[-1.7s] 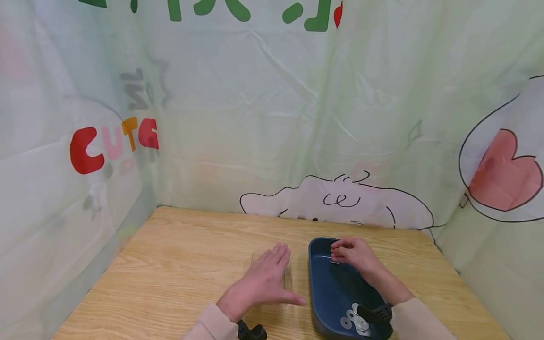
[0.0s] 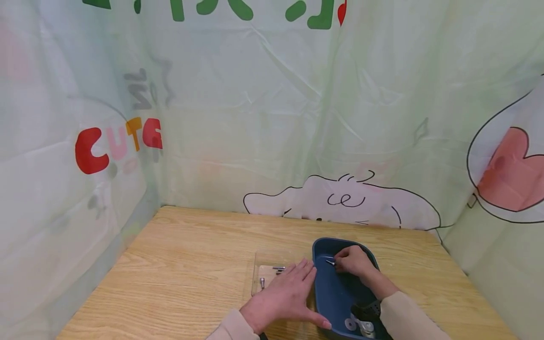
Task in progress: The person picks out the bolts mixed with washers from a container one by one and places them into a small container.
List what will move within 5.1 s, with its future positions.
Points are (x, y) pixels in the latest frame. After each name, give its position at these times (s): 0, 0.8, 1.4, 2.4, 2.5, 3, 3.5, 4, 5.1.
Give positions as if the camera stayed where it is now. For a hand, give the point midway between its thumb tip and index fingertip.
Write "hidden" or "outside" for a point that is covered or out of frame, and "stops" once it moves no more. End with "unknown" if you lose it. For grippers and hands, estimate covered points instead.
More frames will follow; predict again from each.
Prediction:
small silver bolt: (332, 263) (323, 263) hidden hidden hidden hidden (318, 266) (323, 260) (309, 253)
right hand: (349, 259) (336, 259) (333, 256) (329, 258) (329, 259) (328, 257) (330, 257) (334, 252) (319, 244)

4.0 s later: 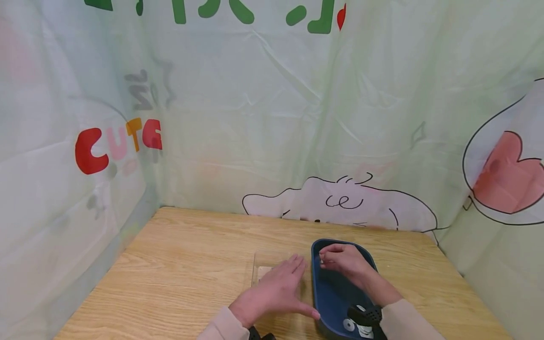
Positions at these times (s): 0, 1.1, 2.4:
small silver bolt: (321, 261) (308, 254) (278, 265)
right hand: (332, 253) (318, 245) (288, 258)

